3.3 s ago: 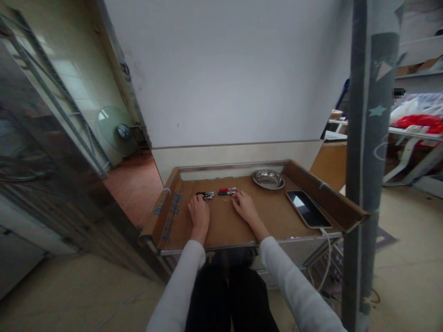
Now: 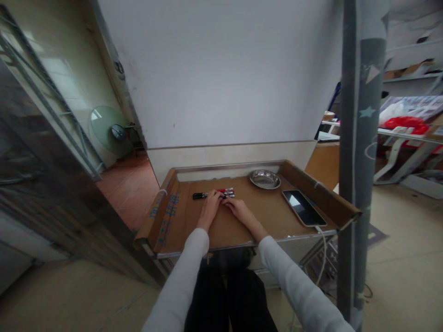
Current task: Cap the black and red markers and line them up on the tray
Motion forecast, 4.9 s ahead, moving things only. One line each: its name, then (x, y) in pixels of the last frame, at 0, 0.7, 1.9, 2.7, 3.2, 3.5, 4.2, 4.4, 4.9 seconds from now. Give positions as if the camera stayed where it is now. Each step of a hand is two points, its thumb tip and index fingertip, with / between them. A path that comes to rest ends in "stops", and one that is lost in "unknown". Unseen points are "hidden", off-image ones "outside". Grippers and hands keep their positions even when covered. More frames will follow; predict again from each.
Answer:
black marker: (201, 197) (201, 197) (201, 197) (206, 200) (214, 198) (226, 198) (229, 197) stops
left hand: (221, 199)/(224, 197) (226, 206)/(227, 205) (199, 200)/(201, 196) (203, 203)/(202, 201) (213, 200)/(214, 198) (229, 199)/(227, 195) (213, 189)/(211, 186) (221, 197)/(220, 195) (224, 204)/(225, 204)
right hand: (227, 204)/(221, 204) (233, 204)/(232, 205) (236, 197)/(233, 199) (226, 200)/(225, 199) (232, 195)/(228, 196) (236, 196)/(232, 197) (232, 200)/(231, 196) (236, 197)/(237, 193) (234, 198)/(234, 197)

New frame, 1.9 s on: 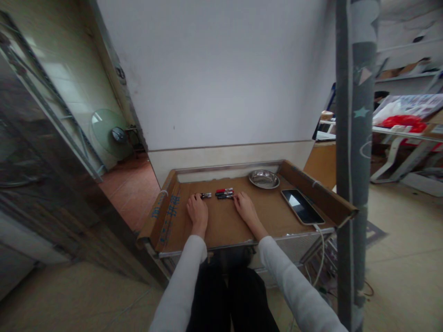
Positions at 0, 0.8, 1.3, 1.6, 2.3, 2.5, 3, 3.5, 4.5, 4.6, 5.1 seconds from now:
black marker: (206, 197) (206, 200) (214, 197) (225, 198) stops
left hand: (200, 201)/(201, 197) (203, 203)/(203, 201) (213, 200)/(214, 198) (229, 199)/(227, 195) (213, 189)/(211, 187) (221, 197)/(220, 195) (224, 204)/(225, 204) (220, 203)/(225, 200) (225, 207)/(227, 207) (226, 206)/(228, 204) (222, 203)/(226, 202)
right hand: (236, 197)/(233, 199) (226, 200)/(225, 199) (231, 195)/(228, 196) (235, 196)/(231, 196) (232, 200)/(231, 196) (236, 196)/(237, 193) (233, 198)/(234, 196) (229, 205)/(227, 202) (235, 202)/(230, 201) stops

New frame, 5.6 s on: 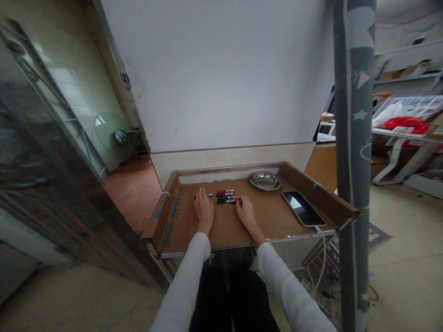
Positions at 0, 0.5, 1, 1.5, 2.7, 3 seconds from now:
black marker: (206, 196) (209, 197) (230, 205) (230, 203) (229, 205) (224, 206)
left hand: (208, 199)/(206, 189) (206, 201)/(205, 200) (231, 210)/(232, 206) (226, 205)/(228, 199) (224, 210)/(226, 210) (222, 208)/(224, 206)
right hand: (238, 200)/(234, 200) (239, 199)/(236, 199) (237, 196)/(232, 200) (235, 201)/(231, 202) (234, 202)/(232, 202) (228, 212)/(223, 210)

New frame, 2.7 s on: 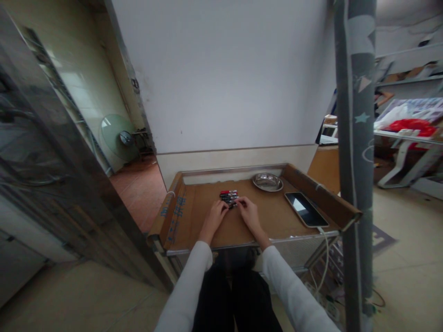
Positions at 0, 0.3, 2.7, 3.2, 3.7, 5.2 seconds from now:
left hand: (227, 210)/(229, 209) (225, 208)/(227, 206) (225, 210)/(228, 209) (227, 205)/(228, 205) (227, 198)/(228, 198) (232, 203)/(234, 203)
right hand: (237, 202)/(235, 203) (231, 212)/(226, 210) unknown

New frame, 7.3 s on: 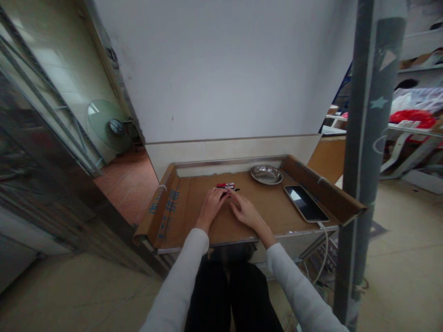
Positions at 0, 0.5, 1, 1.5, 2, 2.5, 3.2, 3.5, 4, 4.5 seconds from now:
black marker: (225, 194) (223, 193) (208, 187) (202, 191) stops
left hand: (228, 197)/(228, 193) (227, 195)/(227, 191) (211, 189)/(213, 187) (211, 191)/(214, 190) (226, 199)/(227, 199) (226, 200)/(226, 199) (229, 199)/(229, 199) stops
right hand: (234, 204)/(229, 188) (238, 204)/(233, 184) (240, 201)/(231, 191) (239, 200)/(234, 195) (237, 201)/(237, 200) (237, 200)/(237, 200) (239, 199)/(236, 198) (235, 201)/(231, 200) (245, 196)/(242, 196) (243, 197)/(238, 195)

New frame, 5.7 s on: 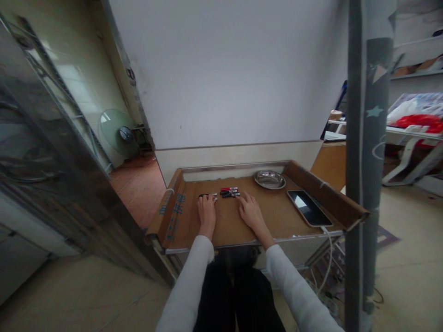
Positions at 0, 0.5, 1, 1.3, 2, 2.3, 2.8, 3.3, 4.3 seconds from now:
black marker: (230, 196) (230, 196) (230, 196) (230, 196) (234, 195) (234, 195) (235, 204) (225, 203) (208, 202)
left hand: (214, 198)/(215, 198) (210, 199)/(215, 198) (216, 221)/(219, 220) (223, 212)/(224, 213) (233, 203)/(237, 201) (230, 202)/(235, 193) (236, 205)/(235, 204) (230, 200)/(231, 197) (231, 215)/(233, 211)
right hand: (242, 204)/(237, 197) (242, 203)/(239, 198) (242, 204)/(239, 200) (241, 203)/(242, 203) (238, 204)/(237, 203) (243, 202)/(241, 202) (247, 202)/(245, 202) (239, 207)/(234, 190) (242, 202)/(241, 200)

